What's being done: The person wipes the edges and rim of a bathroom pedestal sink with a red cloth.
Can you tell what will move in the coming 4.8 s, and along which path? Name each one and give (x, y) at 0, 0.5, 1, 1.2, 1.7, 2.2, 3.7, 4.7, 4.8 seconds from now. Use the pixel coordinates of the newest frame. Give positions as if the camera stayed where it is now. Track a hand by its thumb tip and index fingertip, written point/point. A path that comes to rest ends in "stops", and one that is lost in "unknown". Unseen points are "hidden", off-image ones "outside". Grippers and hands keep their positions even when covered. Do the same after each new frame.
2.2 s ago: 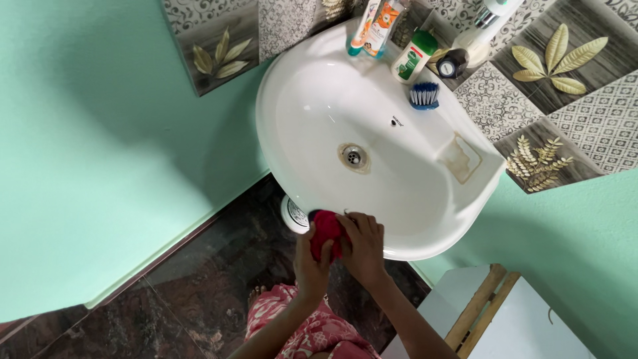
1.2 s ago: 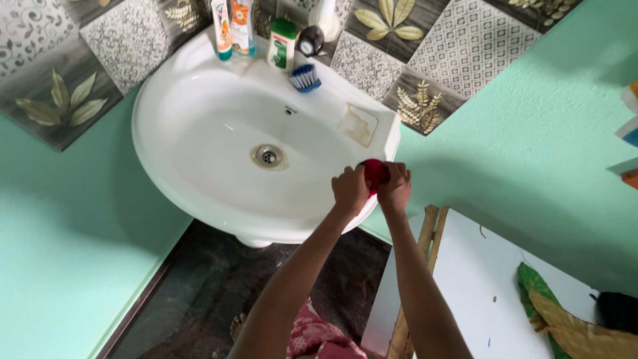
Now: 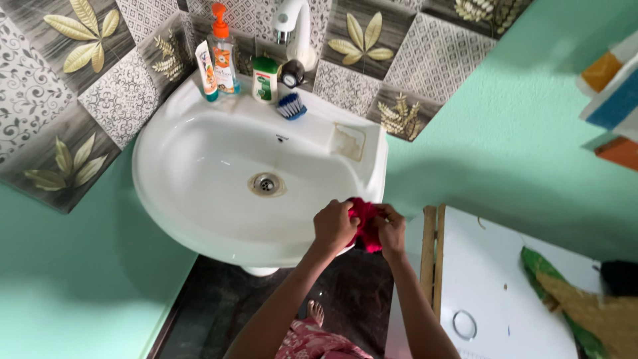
red cloth: (366, 223) (404, 131) (388, 135) (386, 147) (383, 187) (349, 230) (255, 208) (352, 137) (348, 134)
left hand: (358, 219)/(350, 206) (398, 127)/(391, 122) (383, 144)/(377, 138) (381, 153)/(374, 145) (374, 191)/(374, 182) (344, 245)/(338, 235) (251, 212)/(244, 206) (346, 154)/(350, 113) (343, 141)/(341, 112)
right hand: (377, 220)/(372, 207) (412, 135)/(414, 121) (396, 143)/(397, 132) (393, 152)/(392, 144) (390, 199)/(388, 185) (360, 236)/(360, 225) (258, 210)/(259, 179) (349, 146)/(354, 122) (350, 132)/(348, 116)

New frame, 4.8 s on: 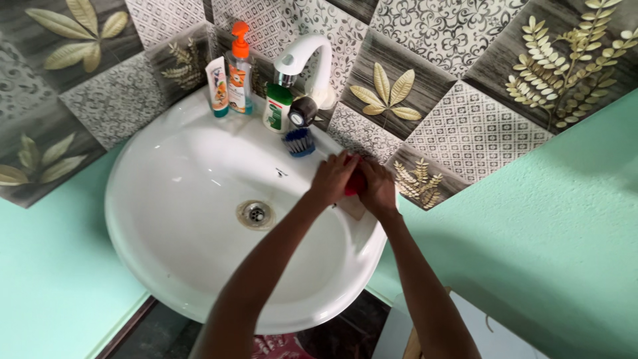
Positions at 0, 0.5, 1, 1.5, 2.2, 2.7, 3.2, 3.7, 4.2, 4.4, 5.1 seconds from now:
red cloth: (355, 181) (350, 190) (350, 200) (362, 227) (400, 204) (386, 236) (361, 263) (333, 244) (331, 190) (341, 209) (351, 284)
left hand: (349, 185)/(353, 155) (345, 186)/(350, 168) (346, 202)/(351, 186) (355, 239)/(367, 211) (390, 205)/(404, 188) (375, 238)/(392, 224) (350, 268)/(364, 252) (321, 255)/(330, 235) (329, 198)/(323, 186) (343, 218)/(334, 204) (339, 274)/(357, 269)
right hand: (357, 179)/(359, 162) (355, 196)/(351, 174) (349, 207)/(354, 192) (362, 231)/(371, 217) (402, 208)/(408, 191) (386, 238)/(392, 231) (359, 269)/(370, 254) (343, 254)/(343, 237) (333, 192)/(333, 180) (347, 207)/(346, 200) (354, 299)/(362, 277)

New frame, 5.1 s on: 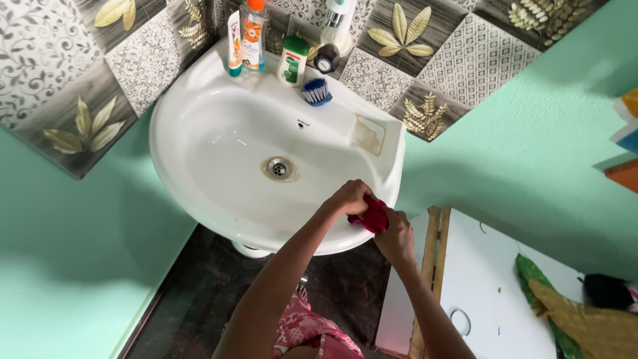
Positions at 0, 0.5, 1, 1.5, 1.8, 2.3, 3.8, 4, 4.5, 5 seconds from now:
red cloth: (372, 214) (323, 247) (244, 238) (364, 187) (395, 170) (387, 189) (222, 190) (273, 207) (305, 239) (211, 218)
left hand: (360, 208)/(374, 202) (319, 234)/(335, 232) (228, 225)/(254, 219) (348, 186)/(364, 168) (388, 177)/(390, 153) (376, 193)/(382, 177) (215, 209)/(206, 177) (276, 226)/(258, 196) (306, 254)/(297, 238) (213, 238)/(198, 223)
right hand: (377, 225)/(382, 206) (319, 266)/(333, 246) (250, 263)/(263, 233) (360, 201)/(380, 164) (393, 179)/(402, 151) (382, 202)/(394, 177) (225, 204)/(216, 162) (286, 215)/(259, 184) (320, 239)/(293, 228) (228, 220)/(200, 207)

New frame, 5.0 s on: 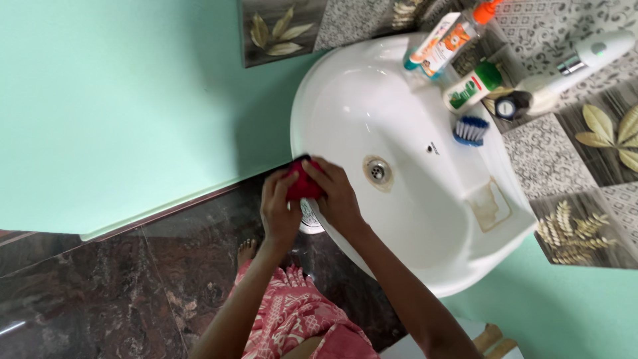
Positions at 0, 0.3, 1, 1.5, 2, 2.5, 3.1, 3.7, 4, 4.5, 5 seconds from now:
red cloth: (304, 179) (289, 114) (348, 46) (317, 59) (279, 107) (288, 144) (338, 62) (330, 67) (324, 74) (311, 106) (319, 158)
left hand: (292, 195)/(293, 175) (278, 129)/(279, 106) (342, 41)/(339, 19) (311, 64)/(306, 53) (270, 111)/(274, 112) (269, 145)/(270, 144) (324, 51)/(322, 40) (327, 85)/(327, 52) (314, 93)/(319, 56) (301, 120)/(302, 93) (309, 175)/(303, 149)
right hand: (314, 191)/(305, 164) (301, 126)/(290, 93) (356, 44)/(364, 39) (321, 53)/(328, 48) (279, 96)/(290, 93) (294, 128)/(302, 133) (347, 58)/(347, 49) (322, 86)/(326, 43) (327, 86)/(327, 55) (312, 116)/(312, 89) (322, 170)/(316, 146)

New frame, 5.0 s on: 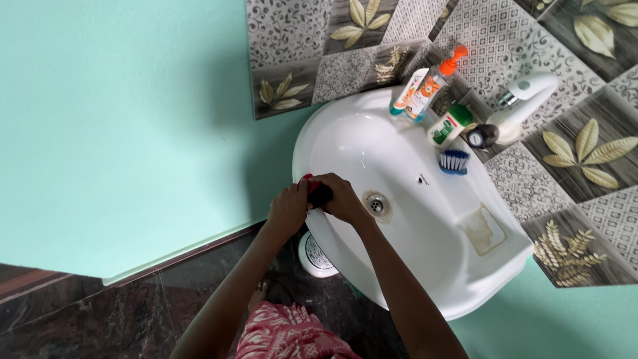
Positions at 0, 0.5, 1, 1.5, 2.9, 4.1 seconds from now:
red cloth: (316, 191) (329, 226) (352, 134) (355, 125) (314, 204) (396, 146)
left hand: (309, 207)/(302, 185) (323, 245)/(319, 215) (343, 139)/(355, 116) (349, 125)/(356, 116) (315, 228)/(300, 211) (398, 139)/(404, 140)
right hand: (320, 202)/(312, 180) (338, 240)/(328, 213) (347, 141)/(356, 120) (349, 125)/(360, 105) (316, 213)/(307, 199) (390, 148)/(408, 136)

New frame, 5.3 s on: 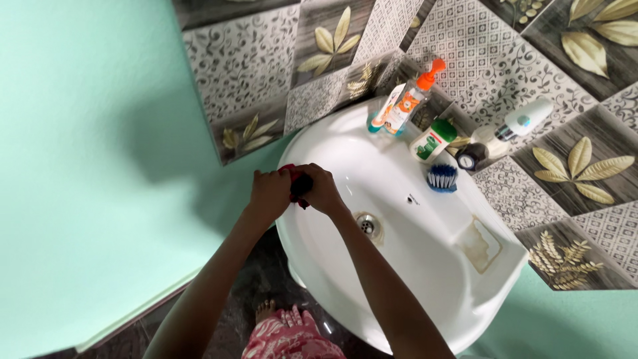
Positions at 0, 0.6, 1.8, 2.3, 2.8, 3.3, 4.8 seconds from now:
red cloth: (298, 183) (334, 288) (379, 171) (381, 162) (401, 193) (430, 223) (469, 256)
left hand: (286, 194)/(281, 184) (341, 306)/(321, 296) (384, 175)/(371, 173) (386, 171)/(374, 163) (409, 205)/(397, 205) (427, 238)/(423, 241) (465, 260)/(463, 251)
right hand: (296, 192)/(294, 171) (344, 298)/(328, 286) (383, 174)/(376, 157) (386, 172)/(380, 154) (408, 202)/(400, 188) (431, 236)/(426, 223) (467, 261)/(482, 253)

